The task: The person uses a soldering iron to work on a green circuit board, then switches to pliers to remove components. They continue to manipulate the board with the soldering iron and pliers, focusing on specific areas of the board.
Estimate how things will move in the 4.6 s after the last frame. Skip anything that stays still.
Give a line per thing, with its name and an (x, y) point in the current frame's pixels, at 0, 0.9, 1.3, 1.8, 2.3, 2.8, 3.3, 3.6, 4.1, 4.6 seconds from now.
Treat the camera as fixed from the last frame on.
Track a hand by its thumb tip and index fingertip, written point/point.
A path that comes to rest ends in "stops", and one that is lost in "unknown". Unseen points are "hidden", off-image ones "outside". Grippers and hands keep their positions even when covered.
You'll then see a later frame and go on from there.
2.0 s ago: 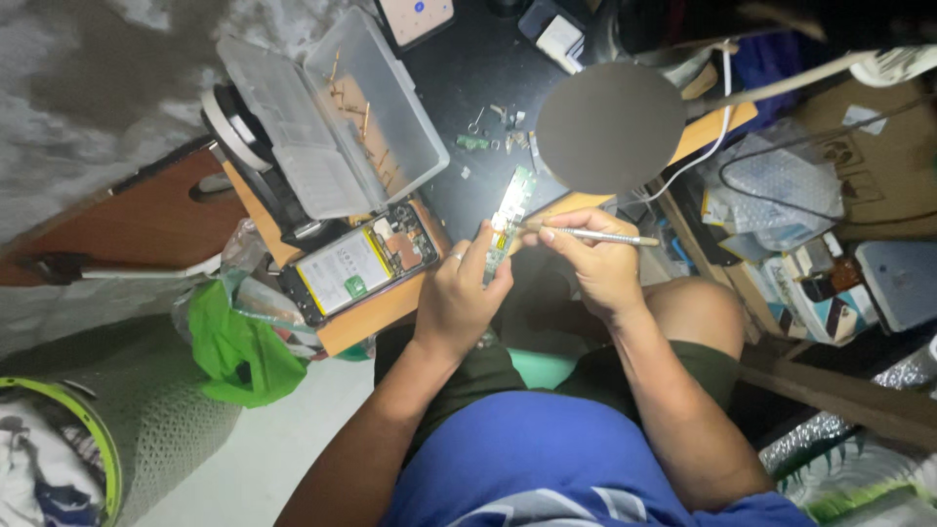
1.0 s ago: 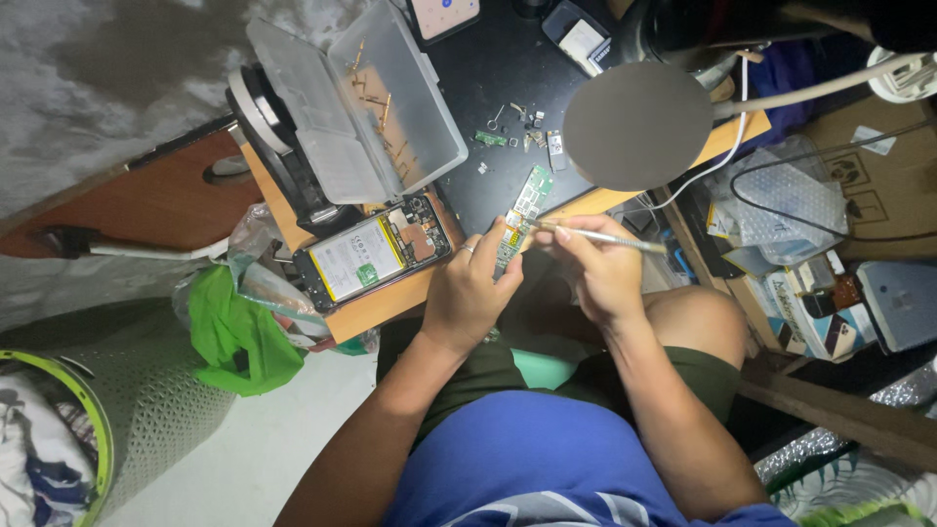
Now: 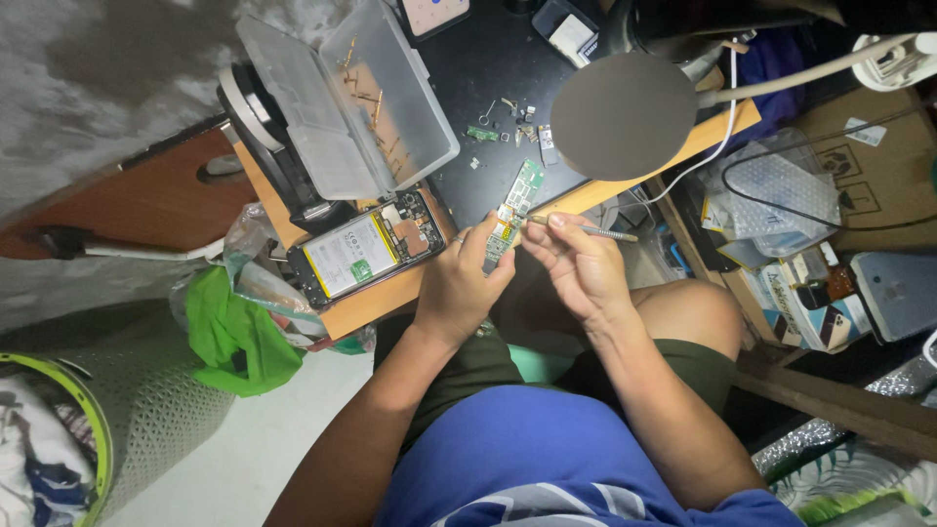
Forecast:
slim silver pen-shaped tool: (578, 228) (569, 253) (577, 229) (576, 221) (585, 219) (582, 204) (579, 201) (587, 209) (583, 197) (580, 192)
right hand: (561, 220)/(551, 218) (533, 236)/(535, 226) (546, 225)/(546, 219) (549, 213)/(543, 212) (551, 219)/(550, 215) (551, 205)/(547, 207) (550, 197)/(544, 199) (551, 205)/(549, 203) (548, 202)/(546, 201) (548, 192)/(541, 195)

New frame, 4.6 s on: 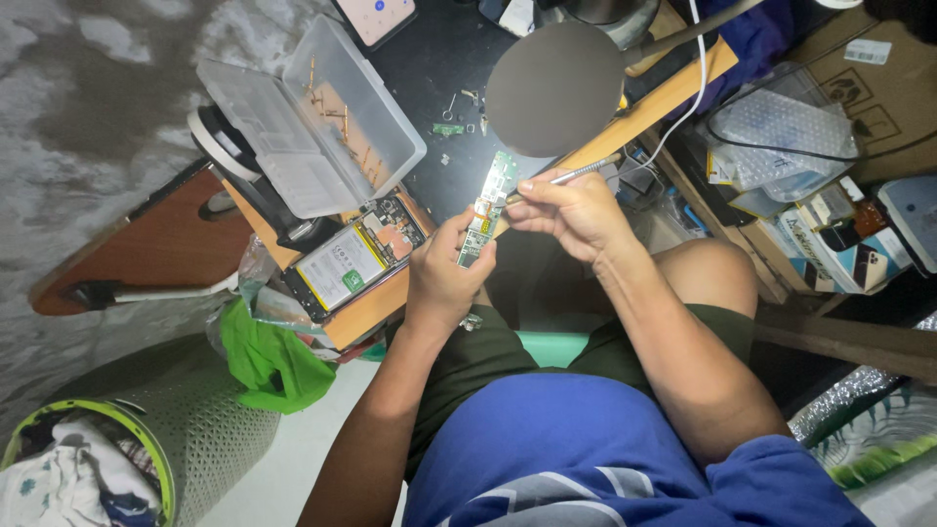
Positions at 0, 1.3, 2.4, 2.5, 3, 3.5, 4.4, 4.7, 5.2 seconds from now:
slim silver pen-shaped tool: (561, 179) (564, 187) (558, 174) (556, 175) (571, 203) (567, 203) (574, 229) stops
right hand: (528, 183)/(523, 187) (528, 195)/(525, 194) (527, 174)/(522, 183) (528, 175)/(523, 183) (532, 206)/(530, 202) (541, 196)/(530, 200) (530, 224)/(535, 214) stops

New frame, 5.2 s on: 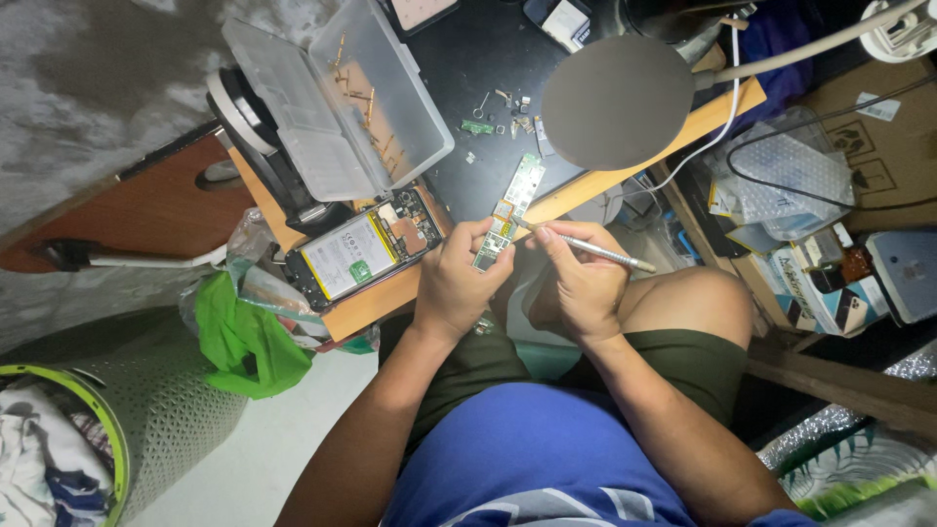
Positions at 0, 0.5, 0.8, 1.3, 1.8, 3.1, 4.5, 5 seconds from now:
slim silver pen-shaped tool: (586, 247) (578, 240) (579, 232) (577, 230) (579, 226) (583, 227) hidden hidden
right hand: (541, 237)/(548, 227) (540, 230)/(543, 222) (543, 223)/(545, 218) (548, 217)/(544, 217) (551, 214)/(544, 215) (543, 221)/(547, 212) outside unknown

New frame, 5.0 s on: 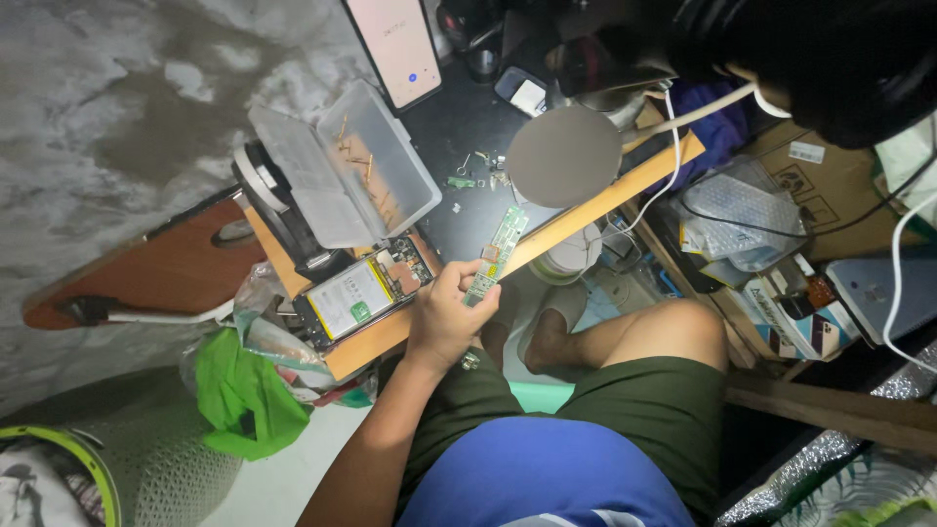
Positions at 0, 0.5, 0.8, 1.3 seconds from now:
narrow green circuit board: (495, 256) (493, 258) (528, 263) (537, 286)
left hand: (496, 289)/(482, 266) (497, 290)/(477, 267) (532, 303)/(513, 269) (523, 279)/(518, 253)

